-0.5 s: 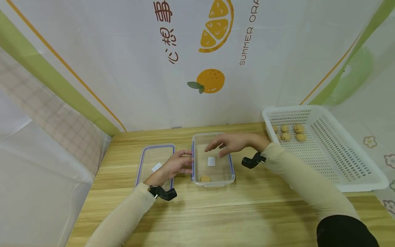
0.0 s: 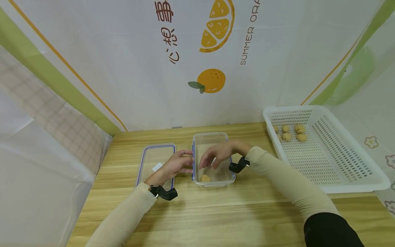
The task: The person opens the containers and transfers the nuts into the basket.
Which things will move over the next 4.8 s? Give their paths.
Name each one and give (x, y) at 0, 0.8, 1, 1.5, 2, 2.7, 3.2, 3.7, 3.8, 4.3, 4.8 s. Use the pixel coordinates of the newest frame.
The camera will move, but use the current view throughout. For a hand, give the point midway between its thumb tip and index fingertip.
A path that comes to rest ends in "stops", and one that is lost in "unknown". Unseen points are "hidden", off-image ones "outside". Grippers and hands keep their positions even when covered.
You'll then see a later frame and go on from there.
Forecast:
round tan walnut: (206, 178) (206, 178) (206, 179) (206, 178) (206, 174) (210, 155) (222, 146) (242, 133) (247, 131) (269, 123) (282, 125)
right hand: (204, 169) (202, 183) (202, 183) (201, 182) (201, 175) (206, 157) (219, 147) (240, 133) (244, 131) (267, 122) (281, 123)

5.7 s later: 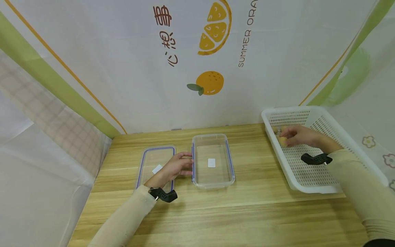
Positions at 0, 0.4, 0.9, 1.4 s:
right hand: (280, 141) (278, 146) stops

